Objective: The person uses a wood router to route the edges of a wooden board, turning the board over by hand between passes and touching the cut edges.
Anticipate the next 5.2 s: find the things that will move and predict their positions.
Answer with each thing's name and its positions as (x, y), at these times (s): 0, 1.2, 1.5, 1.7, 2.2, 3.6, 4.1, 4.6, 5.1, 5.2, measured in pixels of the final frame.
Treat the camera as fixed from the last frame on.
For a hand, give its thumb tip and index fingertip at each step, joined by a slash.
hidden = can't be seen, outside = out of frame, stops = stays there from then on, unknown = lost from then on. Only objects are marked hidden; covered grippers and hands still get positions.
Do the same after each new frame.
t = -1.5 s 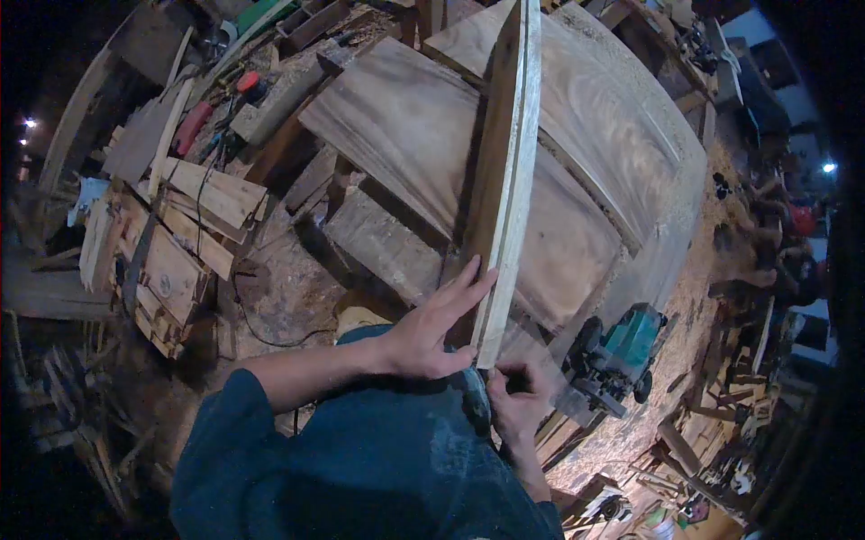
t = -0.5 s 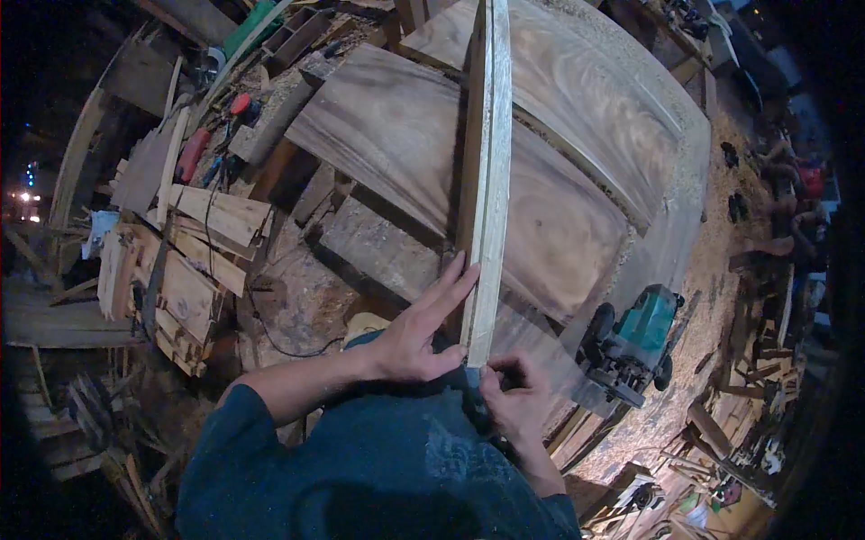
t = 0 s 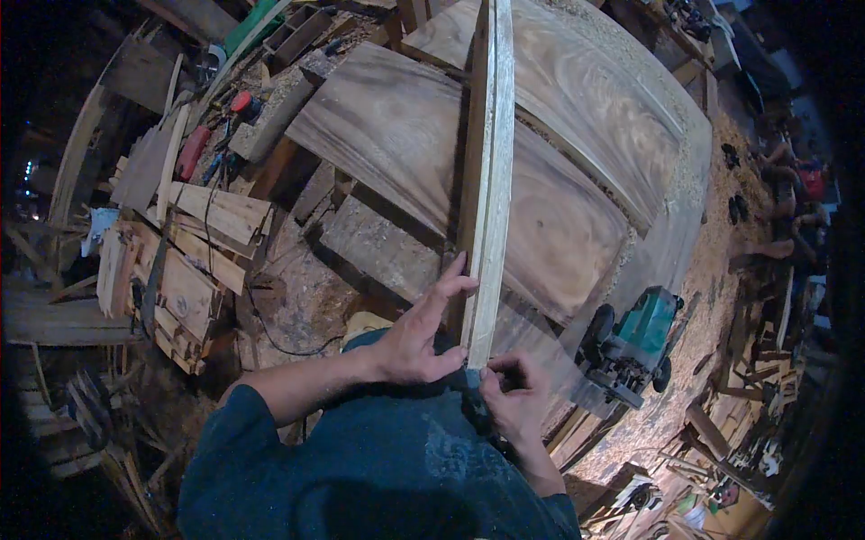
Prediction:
narrow knotted wooden board: (492, 155) (495, 174) (496, 176) (494, 177) stops

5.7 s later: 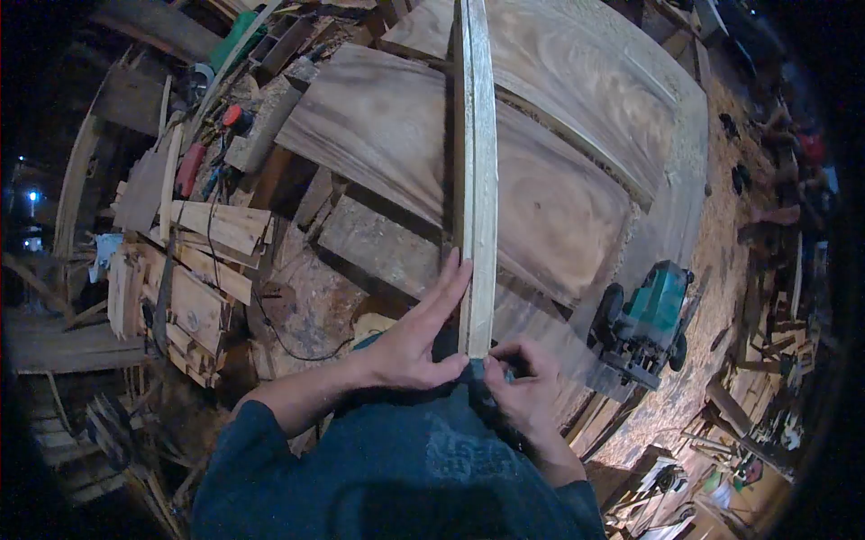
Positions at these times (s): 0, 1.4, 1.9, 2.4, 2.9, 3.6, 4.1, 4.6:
narrow knotted wooden board: (477, 151) (478, 145) (480, 143) (488, 147) (490, 147) (489, 172) (492, 164) (493, 163)
right hand: (485, 360)/(493, 356) (484, 359)/(494, 356) (493, 359)/(499, 354) (510, 357)/(515, 354) (514, 354)/(521, 348) (512, 344)/(517, 340) (680, 357)/(683, 355) (676, 341)/(676, 344)

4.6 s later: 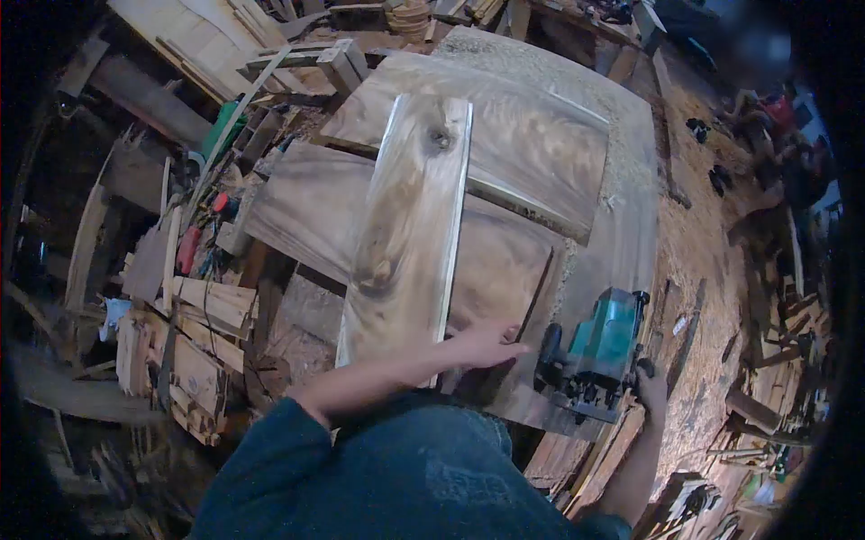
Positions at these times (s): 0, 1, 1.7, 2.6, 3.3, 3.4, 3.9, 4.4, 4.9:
teal plunge router: (601, 348) (551, 212) (506, 150) (489, 171) (496, 160) (497, 161) (493, 163) (500, 158) (543, 179)
left hand: (526, 349)/(513, 330) (491, 195)/(485, 186) (446, 134)/(438, 133) (455, 131)/(447, 135) (459, 132)/(453, 130) (458, 132)/(452, 130) (460, 131)/(454, 135) (460, 132)/(454, 126) (495, 152)/(478, 135)
right hand: (641, 368)/(644, 370) (600, 250)/(622, 230) (547, 163)/(562, 162) (587, 145)/(578, 148) (568, 155)/(562, 165) (575, 153)/(569, 159) (561, 158)/(562, 167) (550, 174)/(550, 178) (563, 186)/(558, 188)

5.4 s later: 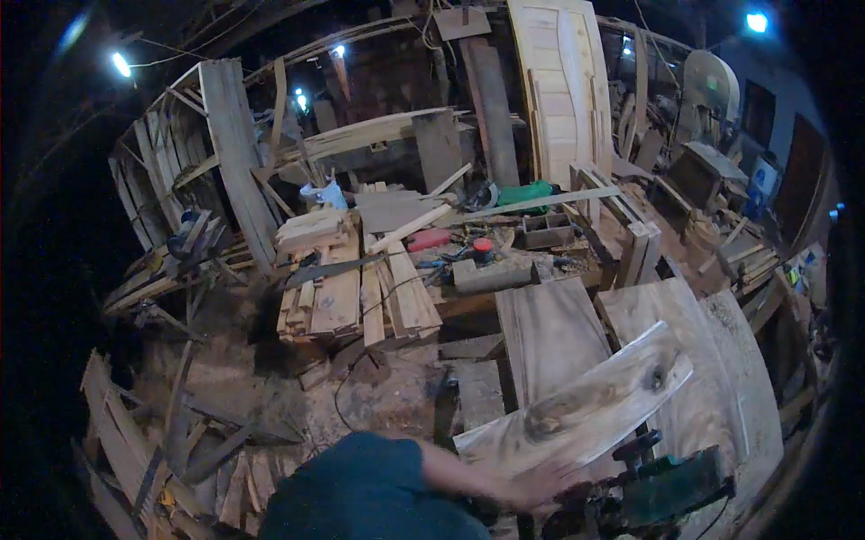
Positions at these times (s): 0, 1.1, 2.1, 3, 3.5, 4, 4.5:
narrow knotted wooden board: (584, 412) (554, 383) (603, 381) (614, 370) (590, 395) stops
teal plunge router: (662, 493) (663, 498) (639, 516) (676, 362) (660, 381) (657, 378) (651, 384)
left hand: (557, 501)/(580, 477) (459, 422)/(463, 396) (618, 373)/(615, 357) (661, 326)/(658, 324) (625, 387)/(633, 368) stops
right hand: (679, 479)/(674, 480) (659, 537)/(657, 536) outside (693, 403)/(698, 408) (693, 411)/(692, 409) (694, 405)/(690, 408) (683, 412)/(683, 417)

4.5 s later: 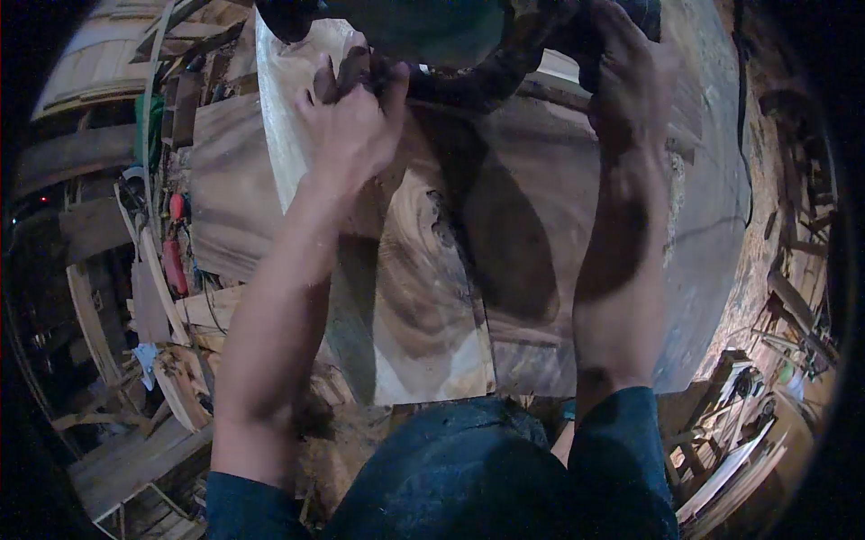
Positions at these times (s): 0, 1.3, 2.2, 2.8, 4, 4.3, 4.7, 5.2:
narrow knotted wooden board: (389, 196) (381, 199) (360, 51) (363, 149) (304, 220) (301, 219) (317, 205) (302, 222)
teal plunge router: (439, 30) (429, 23) outside outside outside stops
left hand: (401, 79)/(377, 56) (366, 89)/(357, 70) outside (333, 333)/(354, 332) (385, 366)/(431, 372) (384, 369)/(431, 379) (397, 352)/(441, 363) (387, 366)/(437, 373)
right hand: (590, 1)/(595, 10) (589, 39)/(597, 27) (694, 24)/(687, 31) (724, 76)/(703, 81) (396, 520)/(426, 505) (394, 523)/(427, 509) (394, 527)/(430, 509) (397, 532)/(413, 511)

